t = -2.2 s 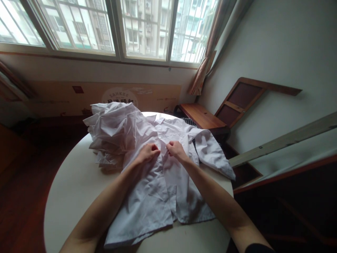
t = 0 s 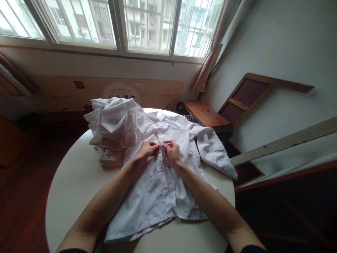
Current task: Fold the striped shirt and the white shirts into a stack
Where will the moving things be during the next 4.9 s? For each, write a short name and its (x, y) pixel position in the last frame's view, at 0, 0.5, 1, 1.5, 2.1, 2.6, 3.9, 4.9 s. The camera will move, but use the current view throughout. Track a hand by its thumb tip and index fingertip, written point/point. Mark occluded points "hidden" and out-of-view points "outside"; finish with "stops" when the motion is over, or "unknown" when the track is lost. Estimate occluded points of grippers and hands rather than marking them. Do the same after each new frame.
white button-up shirt: (164, 169) (165, 169) (164, 169) (164, 170) (164, 161) (165, 165) (167, 153) (164, 152)
left hand: (162, 146)/(159, 148) (162, 146)/(161, 148) (160, 146)/(160, 145) (159, 149)/(159, 147) (150, 203)/(157, 201) (153, 233)/(166, 230) (143, 138)/(144, 138) (157, 151)/(158, 150)
right hand: (163, 144)/(163, 144) (161, 148)/(161, 145) (163, 145)/(165, 144) (165, 165)/(163, 156) (172, 194)/(173, 194) (189, 190)/(184, 190) unknown

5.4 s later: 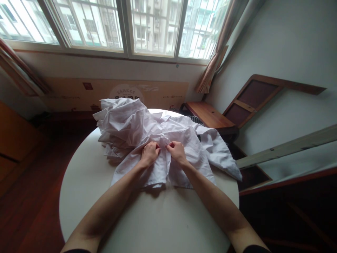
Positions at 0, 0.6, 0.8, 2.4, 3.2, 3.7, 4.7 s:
white button-up shirt: (167, 150) (167, 150) (167, 150) (168, 149) (168, 149) (167, 150) (171, 165)
right hand: (166, 146)/(167, 149) (164, 148)/(163, 146) (165, 147)/(164, 145) (162, 147)/(162, 149) (164, 146)/(163, 148) (164, 143)/(165, 146) (177, 220)/(169, 225)

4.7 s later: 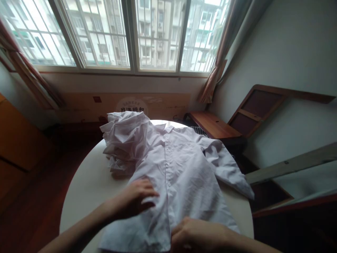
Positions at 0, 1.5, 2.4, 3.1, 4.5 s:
left hand: (153, 199)/(158, 195) (140, 127)/(141, 119) unknown
right hand: (182, 245)/(173, 251) (164, 138)/(159, 126) (199, 157)/(199, 155) (155, 201)/(153, 211) (226, 145)/(225, 144)

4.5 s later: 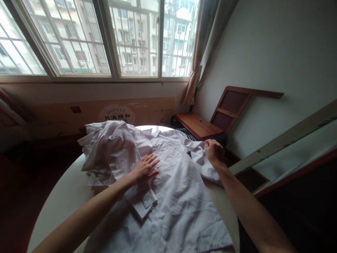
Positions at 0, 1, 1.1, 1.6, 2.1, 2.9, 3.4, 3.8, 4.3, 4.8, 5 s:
white button-up shirt: (168, 183) (166, 185) (166, 185) (167, 183) (166, 186) (168, 180) (167, 179) (162, 180) stops
left hand: (158, 173)/(160, 162) (156, 172)/(156, 167) (156, 173)/(157, 167) (155, 171)/(156, 164) (162, 160)/(162, 154) unknown
right hand: (207, 143)/(206, 143) (195, 147)/(199, 137) (198, 150)/(200, 143) (204, 144)/(204, 144) (180, 167)/(180, 159) (185, 181)/(178, 184) (182, 148)/(175, 141) (181, 134)/(182, 135) (178, 139)/(180, 134) (174, 145)/(176, 138) (171, 147)/(175, 141)

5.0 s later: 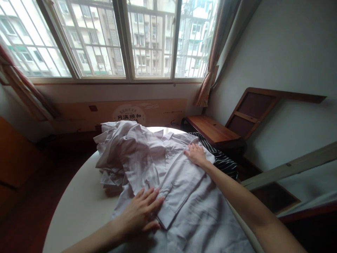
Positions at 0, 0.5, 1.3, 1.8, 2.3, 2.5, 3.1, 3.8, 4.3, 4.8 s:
white button-up shirt: (171, 187) (170, 184) (174, 185) (172, 185) (174, 186) (174, 185) (184, 190) (182, 185) (180, 184) (179, 182)
left hand: (158, 223)/(163, 198) (137, 135)/(133, 134) (131, 132)/(130, 128) (128, 139)/(121, 140) (130, 133)/(126, 131) (127, 133)/(124, 129) (164, 136)/(162, 135) (169, 199)/(165, 174) (171, 205)/(167, 177) (163, 166)/(159, 153)
right hand: (183, 151)/(187, 145) (120, 229)/(104, 218) outside (130, 245)/(129, 242) outside outside unknown

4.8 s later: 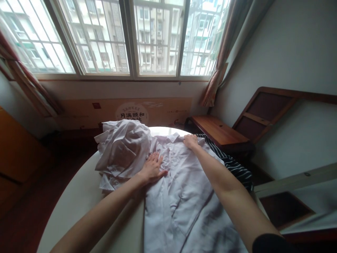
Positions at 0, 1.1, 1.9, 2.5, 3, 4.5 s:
white button-up shirt: (184, 188) (179, 187) (181, 189) (188, 200) (191, 203) (182, 203)
left hand: (167, 170)/(163, 155) (163, 139)/(163, 140) (172, 155)/(170, 145) (184, 185)/(184, 168) outside/(236, 234) (222, 159)/(209, 145)
right hand: (184, 138)/(185, 138) (182, 139)/(180, 139) (202, 139)/(205, 133) (211, 161)/(211, 157) (211, 159)/(213, 153) outside

